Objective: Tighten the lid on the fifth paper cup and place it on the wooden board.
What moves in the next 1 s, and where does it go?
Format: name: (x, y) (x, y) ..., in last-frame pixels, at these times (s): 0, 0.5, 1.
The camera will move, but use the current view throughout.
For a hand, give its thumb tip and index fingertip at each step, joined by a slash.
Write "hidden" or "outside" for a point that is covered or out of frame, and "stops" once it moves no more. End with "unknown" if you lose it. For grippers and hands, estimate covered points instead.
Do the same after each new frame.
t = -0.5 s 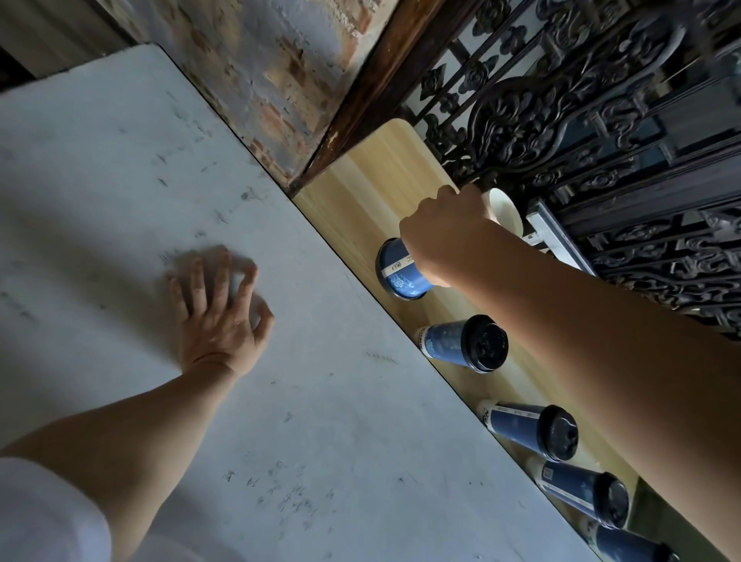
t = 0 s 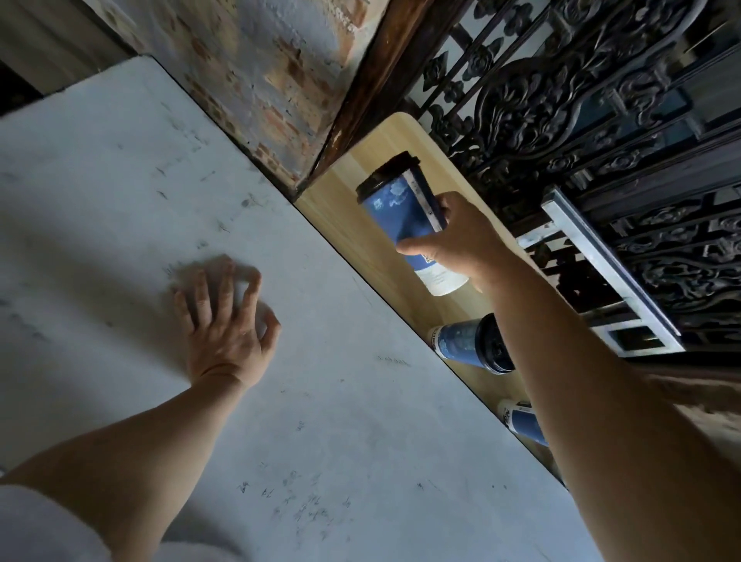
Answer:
blue paper cup with black lid: (411, 224) (410, 235) (399, 252)
right hand: (392, 252)/(422, 217) (377, 252)/(419, 232) (372, 270)/(410, 252)

